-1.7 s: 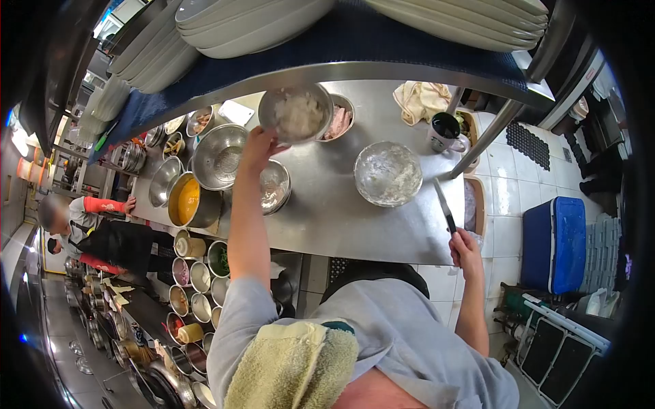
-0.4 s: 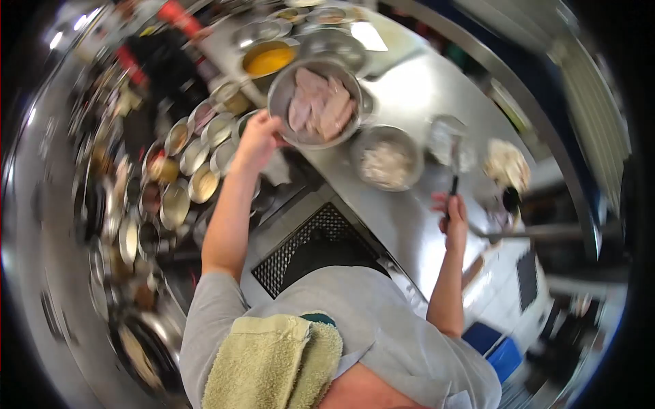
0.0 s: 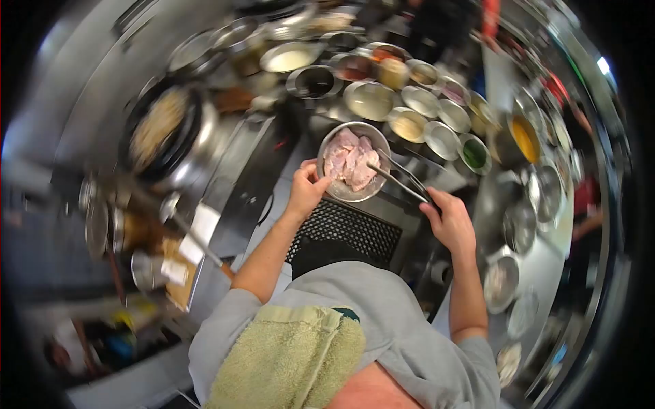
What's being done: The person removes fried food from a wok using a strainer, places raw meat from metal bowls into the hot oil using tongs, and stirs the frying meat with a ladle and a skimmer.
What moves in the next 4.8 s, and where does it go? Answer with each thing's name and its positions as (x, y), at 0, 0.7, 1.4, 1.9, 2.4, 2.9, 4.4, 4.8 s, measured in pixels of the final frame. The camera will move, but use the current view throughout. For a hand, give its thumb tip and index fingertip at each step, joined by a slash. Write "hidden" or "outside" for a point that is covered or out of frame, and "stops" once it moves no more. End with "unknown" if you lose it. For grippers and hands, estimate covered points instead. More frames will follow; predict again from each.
steel bowl for chicken wings: (354, 162) (158, 184) (157, 193) (136, 171) (134, 167) (142, 179) (141, 186) (130, 184)
black-handled metal tongs: (403, 179) (147, 105) (126, 112) (141, 126) (117, 98) (124, 88) (133, 108) (132, 131)
raw chicken wing: (366, 167) (136, 128) hidden hidden hidden hidden hidden hidden
raw chicken wing: hidden (180, 175) (170, 185) (136, 159) (114, 123) hidden hidden hidden
raw chicken wing: hidden hidden hidden (137, 163) (137, 166) (146, 177) (130, 123) hidden
raw chicken wing: hidden hidden hidden hidden (150, 158) (159, 169) (157, 176) (146, 174)
left hand: (327, 179)/(319, 184) (176, 208)/(177, 206) (175, 218)/(173, 218) (159, 197)/(158, 204) (155, 189)/(153, 193) (161, 202)/(159, 202) (162, 208)/(156, 207) (155, 207)/(155, 212)
right hand: (424, 206)/(430, 191) (157, 90)/(158, 86) (131, 94)/(130, 92) (148, 105)/(151, 96) (127, 79)/(128, 76) (130, 79)/(134, 73) (133, 104)/(135, 99) (132, 107)/(136, 101)

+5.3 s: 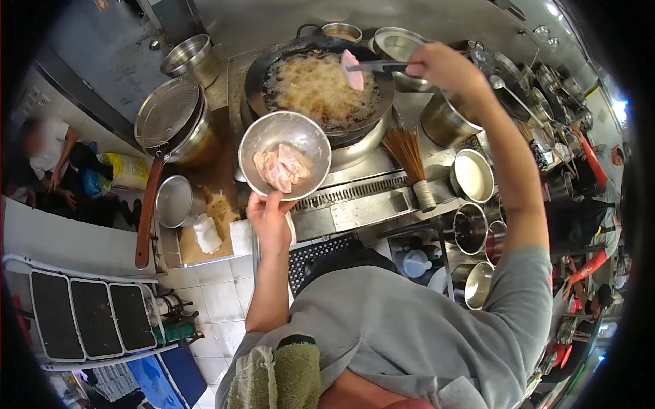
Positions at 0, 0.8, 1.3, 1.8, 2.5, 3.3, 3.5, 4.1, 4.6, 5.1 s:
steel bowl for chicken wings: (285, 155) (304, 161) (274, 154) (267, 171) (312, 133) (272, 172) (260, 167) (281, 136) (269, 175) (273, 136)
black-handled metal tongs: (384, 67) (348, 138) (306, 51) (292, 36) (350, 133) (356, 44) (341, 19) (336, 59) (324, 42) (335, 86)
raw chicken wing: (294, 163) (319, 160) (272, 68) hidden hidden hidden hidden hidden hidden hidden
raw chicken wing: hidden hidden (284, 161) (266, 182) (319, 144) (342, 53) hidden hidden hidden hidden
raw chicken wing: hidden hidden hidden hidden hidden (297, 167) (274, 166) (290, 77) (307, 48) hidden
raw chicken wing: hidden hidden hidden hidden hidden (287, 184) (263, 181) (283, 147) (282, 173) (271, 141)
left hand: (279, 191)/(276, 191) (303, 203)/(304, 208) (272, 186)/(269, 181) (258, 205)/(255, 204) (308, 170)/(304, 174) (280, 204)/(277, 204) (261, 200)/(258, 205) (267, 168)/(263, 169) (265, 199)/(263, 193) (260, 169)/(257, 176)
right hand: (409, 74)/(411, 70) (384, 120)/(381, 111) (341, 49)/(346, 49) (319, 41)/(330, 44) (388, 130)/(394, 123) (367, 43)/(370, 40) (368, 28)/(370, 20) (375, 59)/(375, 54) (335, 42)/(339, 39) (371, 79)/(370, 68)

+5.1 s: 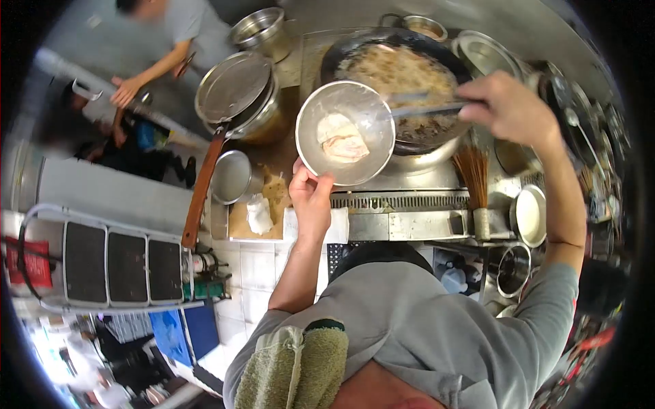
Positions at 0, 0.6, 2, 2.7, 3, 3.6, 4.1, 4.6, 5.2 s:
steel bowl for chicken wings: (345, 133) (362, 134) (448, 333) outside outside outside hidden hidden hidden
black-handled metal tongs: (425, 105) (475, 87) (425, 402) outside outside (433, 390) (226, 220) (233, 198) (233, 198)
wire strainer with wooden handle: (221, 130) (221, 130) (221, 130) (221, 130) (221, 130) (221, 130) (221, 130) (214, 144) (213, 143)
raw chicken wing: (345, 146) (433, 80) hidden hidden hidden hidden hidden hidden hidden
left hand: (328, 173)/(324, 180) (349, 174)/(348, 165) (430, 356)/(442, 350) outside outside (414, 405)/(418, 397) (231, 229)/(221, 223) (183, 213)/(194, 209) (183, 213)/(187, 206)
right hand: (465, 109)/(465, 93) (509, 108)/(508, 99) (405, 407)/(417, 408) outside outside (397, 406)/(426, 397) (384, 319)/(391, 305) (365, 272)/(359, 259) (221, 180)/(210, 194)

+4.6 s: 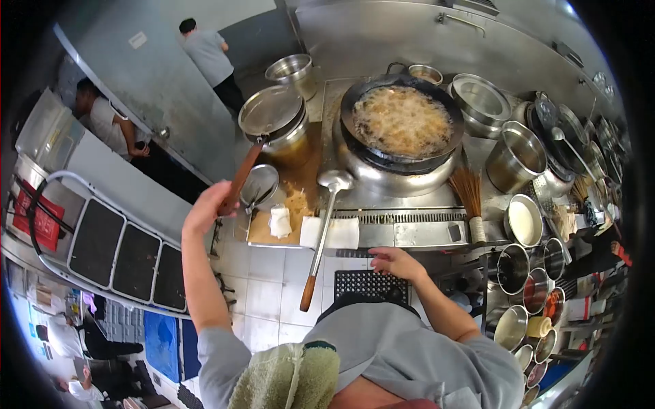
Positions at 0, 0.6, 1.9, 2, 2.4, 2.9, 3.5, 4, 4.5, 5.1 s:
fine mesh skimmer with metal handle: (270, 111) (268, 115) (445, 111) (444, 112) (440, 103) (407, 124) (408, 71) (404, 83) (421, 90) (427, 64)
left hand: (228, 186)/(235, 189) (228, 185)/(232, 183) (238, 202)/(250, 199) (236, 209)/(249, 205) (228, 223)/(244, 220) (247, 234)/(258, 232) (259, 258)/(263, 251) (267, 265)/(270, 260) (267, 266)/(270, 261) (276, 260)/(278, 255)
right hand: (373, 262)/(368, 253) (265, 165)/(250, 180) (479, 159)/(476, 156) (481, 162)/(478, 159) (497, 172)/(493, 164) (496, 201)/(489, 177) (477, 127)/(470, 113) (467, 113)/(455, 103) (488, 120)/(474, 110) (506, 114)/(495, 96)

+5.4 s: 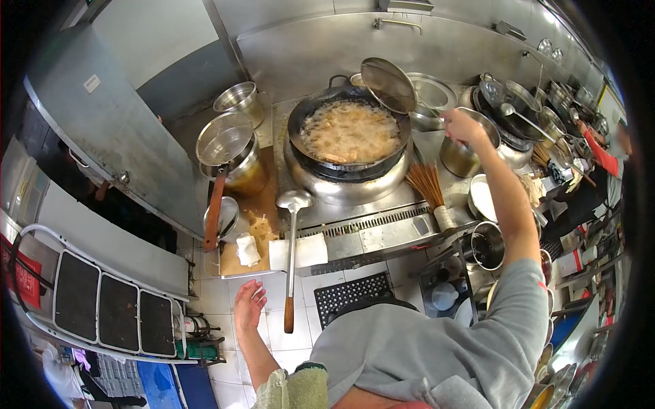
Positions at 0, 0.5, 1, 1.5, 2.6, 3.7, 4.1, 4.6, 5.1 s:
fine mesh skimmer with metal handle: (390, 87) (400, 96) (350, 95) (317, 123) (357, 93) (286, 100) (264, 73) (257, 112) (247, 116)
left hand: (252, 286)/(254, 282) (257, 279)/(259, 275) (254, 280)/(258, 275) (240, 293)/(245, 288) (354, 175)/(368, 177) (272, 126)/(271, 127) (236, 124)/(239, 126) (248, 202)/(249, 204) (262, 229)/(261, 228)
right hand: (450, 127)/(440, 115) (433, 135)/(432, 137) (385, 119)/(384, 121) (352, 153)/(350, 151) (353, 155)/(348, 150) (463, 264)/(463, 255) (452, 237)/(445, 228) (296, 210)/(282, 209) (297, 262)/(294, 263)

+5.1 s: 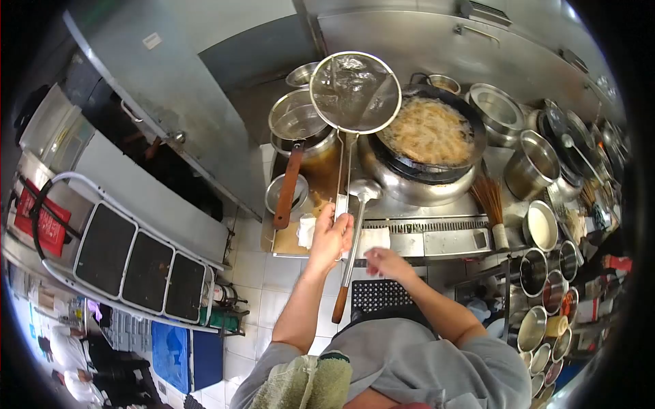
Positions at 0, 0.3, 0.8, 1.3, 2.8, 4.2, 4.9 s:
fine mesh skimmer with metal handle: (355, 96) (373, 93) (345, 88) (312, 94) (310, 118) stops
wire strainer with wooden handle: (298, 145) (298, 145) (298, 145) (298, 145) (439, 129) (482, 99) (464, 120)
long steel ladle with wooden grip: (353, 245) (354, 247) (379, 246) (365, 249) stops
left hand: (348, 216)/(347, 214) (355, 202)/(355, 202) (335, 185)/(335, 183) (288, 206)/(290, 202) (282, 240)/(302, 230) (346, 335)/(351, 336) (341, 340)/(344, 340)
right hand: (366, 253)/(360, 254) (337, 287)/(334, 278) (381, 285)/(374, 285) (328, 221)/(322, 220) (506, 197)/(501, 175) (520, 161)/(517, 145) (521, 180)/(513, 164)

